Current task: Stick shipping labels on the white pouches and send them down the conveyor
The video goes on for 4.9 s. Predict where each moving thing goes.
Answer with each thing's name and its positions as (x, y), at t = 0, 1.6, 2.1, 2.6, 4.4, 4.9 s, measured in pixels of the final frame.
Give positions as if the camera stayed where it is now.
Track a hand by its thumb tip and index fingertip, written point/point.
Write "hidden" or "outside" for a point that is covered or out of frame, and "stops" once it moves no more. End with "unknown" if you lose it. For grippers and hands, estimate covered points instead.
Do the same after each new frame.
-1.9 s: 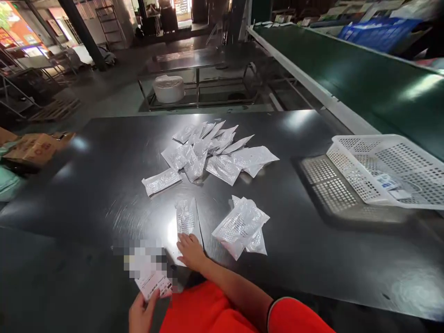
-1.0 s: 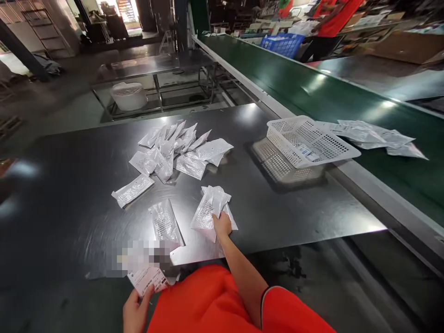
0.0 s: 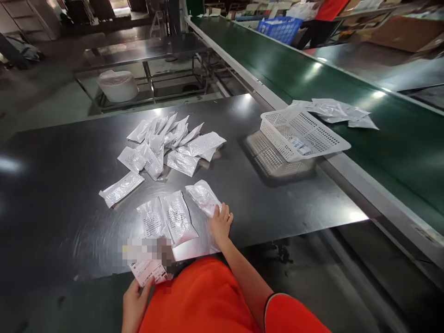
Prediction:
white pouch: (205, 199) (199, 209) stops
white pouch: (182, 162) (182, 162) (184, 161) (229, 187) (217, 200) (217, 200)
white pouch: (205, 143) (205, 143) (205, 143) (205, 143) hidden (241, 203)
right hand: (213, 218)/(216, 206) (184, 206)/(182, 199) (189, 162)/(190, 166) (228, 177)/(227, 177) unknown

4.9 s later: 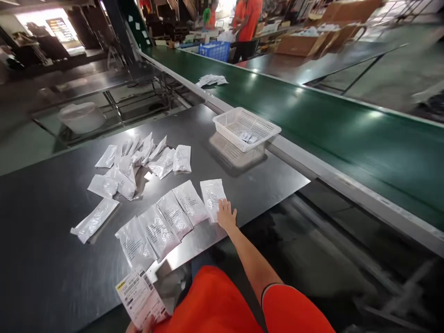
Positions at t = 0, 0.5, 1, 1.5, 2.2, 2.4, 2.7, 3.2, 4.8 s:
strip of shipping labels: hidden hidden (213, 221) (222, 214) (224, 208) (241, 219) (215, 223) (215, 226) (204, 229)
white pouch: (214, 199) (210, 193) (210, 187) stops
right hand: (219, 213)/(219, 202) (212, 205)/(209, 196) (207, 188)/(204, 185) (219, 203)/(218, 203) (204, 180)/(204, 182) (204, 180)/(203, 177) (203, 200)/(198, 190) (202, 209)/(199, 211) (184, 194)/(184, 197)

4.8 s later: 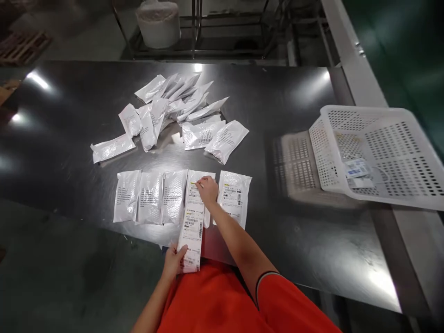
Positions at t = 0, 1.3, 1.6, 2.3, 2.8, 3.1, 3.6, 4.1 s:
strip of shipping labels: (192, 231) (165, 237) (169, 224) (149, 247) (128, 258) (122, 259) (141, 225) (135, 244)
shipping label: (196, 195) (202, 204) stops
left hand: (188, 245)/(189, 249) (160, 234)/(162, 228) (163, 220)/(166, 227) (145, 262)/(153, 258) (117, 281)/(129, 273) (118, 270)/(125, 253) (134, 230)/(144, 232) (129, 258)/(138, 257)
right hand: (198, 182)/(196, 184) (163, 225)/(162, 225) (169, 189)/(171, 191) (166, 200)/(165, 189) (146, 226)/(143, 222) (121, 243)/(124, 239) (146, 187)/(146, 190) (144, 197)/(144, 184)

